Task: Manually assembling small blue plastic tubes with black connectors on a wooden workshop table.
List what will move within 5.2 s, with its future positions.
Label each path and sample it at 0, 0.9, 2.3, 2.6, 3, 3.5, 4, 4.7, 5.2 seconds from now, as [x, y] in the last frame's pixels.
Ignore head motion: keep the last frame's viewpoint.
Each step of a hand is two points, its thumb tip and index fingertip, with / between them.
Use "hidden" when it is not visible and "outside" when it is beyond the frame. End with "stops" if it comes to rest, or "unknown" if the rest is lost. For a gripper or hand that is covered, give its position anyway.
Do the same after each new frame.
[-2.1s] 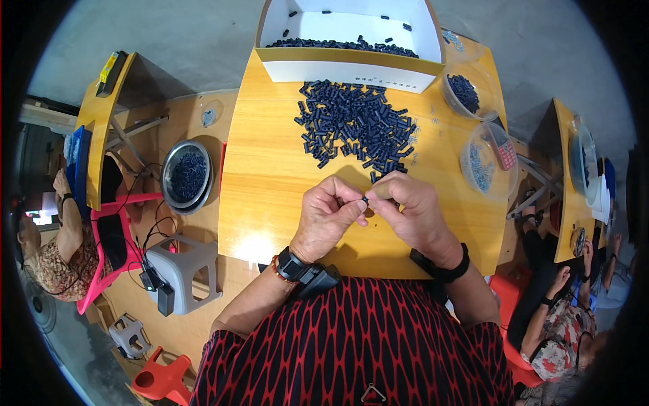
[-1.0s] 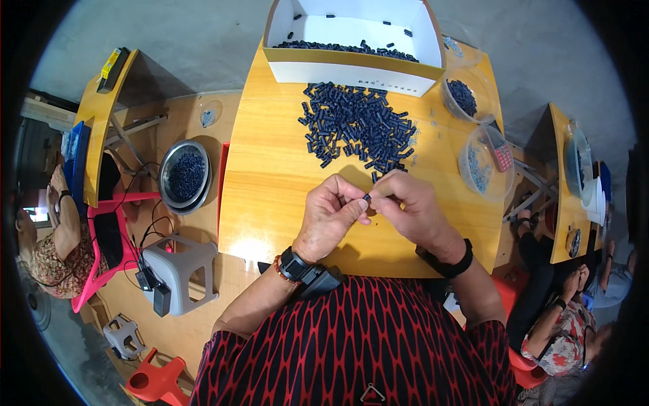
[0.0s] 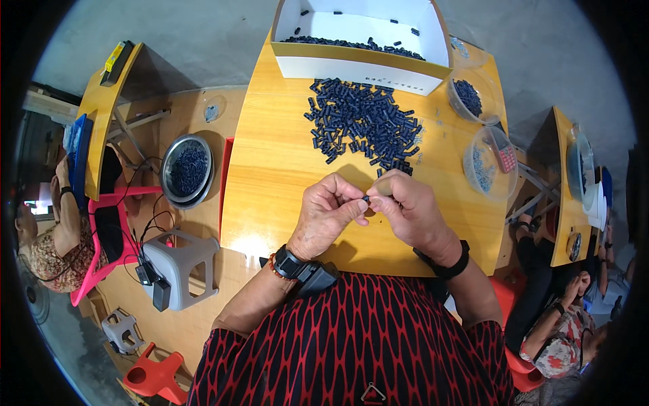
dark blue plastic tube: [366, 199] [365, 198] [364, 200] [367, 203] [367, 205] [365, 203] [365, 202] [359, 199] [310, 174]
left hand: [364, 202]/[358, 197] [361, 202]/[357, 198] [363, 204]/[359, 190] [364, 205]/[360, 194] [363, 207]/[358, 197] [361, 207]/[356, 195] [361, 205]/[357, 193] [359, 201]/[357, 190] [311, 177]/[309, 171]
right hand: [378, 198]/[377, 196] [375, 198]/[378, 197] [375, 199]/[376, 198] [378, 200]/[381, 202] [376, 204]/[381, 203] [377, 205]/[381, 200] [377, 203]/[378, 200] [375, 201]/[374, 199] [353, 157]/[359, 161]

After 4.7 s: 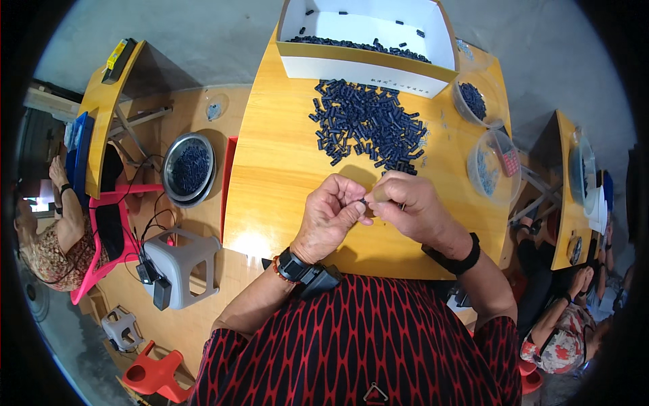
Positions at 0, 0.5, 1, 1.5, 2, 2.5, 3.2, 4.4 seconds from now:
dark blue plastic tube: [363, 201] [314, 176] [323, 177] [349, 187] [356, 188] [357, 188] [355, 196] [358, 193]
small black connector: hidden hidden [353, 173] [361, 185] [361, 184] [361, 184] hidden hidden
left hand: [363, 204]/[361, 193] [315, 179]/[313, 173] [325, 180]/[322, 172] [349, 192]/[348, 185] [356, 192]/[355, 186] [356, 192]/[356, 185] [355, 196]/[356, 192] [356, 197]/[359, 192]
right hand: [380, 203]/[378, 202] [358, 160]/[363, 163] [362, 174]/[363, 173] [367, 189]/[361, 179] [371, 186]/[366, 178] [369, 184]/[365, 178] [368, 193]/[358, 188] [368, 190]/[366, 186]

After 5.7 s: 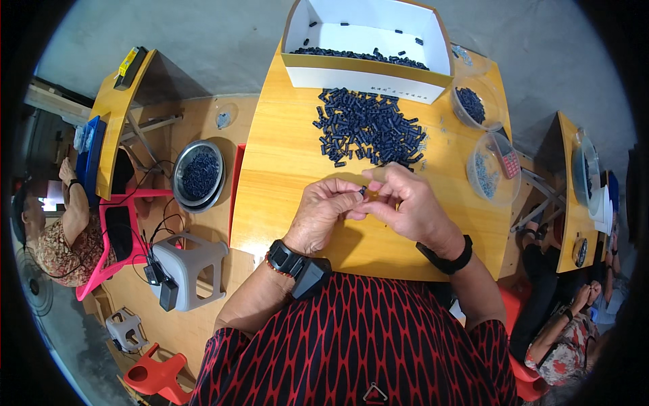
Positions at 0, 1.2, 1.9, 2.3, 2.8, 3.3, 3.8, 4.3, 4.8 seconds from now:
left hand: [357, 195]/[360, 191] [359, 200]/[359, 205] [353, 199]/[355, 201] [212, 188]/[211, 190] [223, 217]/[226, 218] [207, 219]/[207, 218] [261, 189]/[260, 184] [382, 207]/[381, 199] [375, 211]/[376, 204]
right hand: [370, 200]/[371, 185] [364, 214]/[372, 203] [361, 214]/[365, 199] [442, 178]/[442, 173] [433, 173]/[431, 170] [430, 162]/[435, 163] [438, 170]/[437, 168] [432, 207]/[430, 204] [438, 206]/[437, 203]

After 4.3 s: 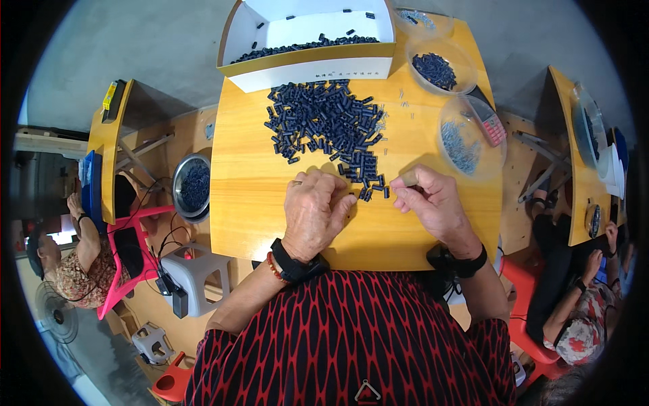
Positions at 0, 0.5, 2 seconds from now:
tiny metal spring: [391, 186] [394, 188] [340, 188]
left hand: [346, 197]/[341, 189] [338, 202]/[336, 196] [330, 193]/[328, 191]
right hand: [399, 191]/[397, 188] [404, 190]/[401, 186] [343, 191]/[341, 185]

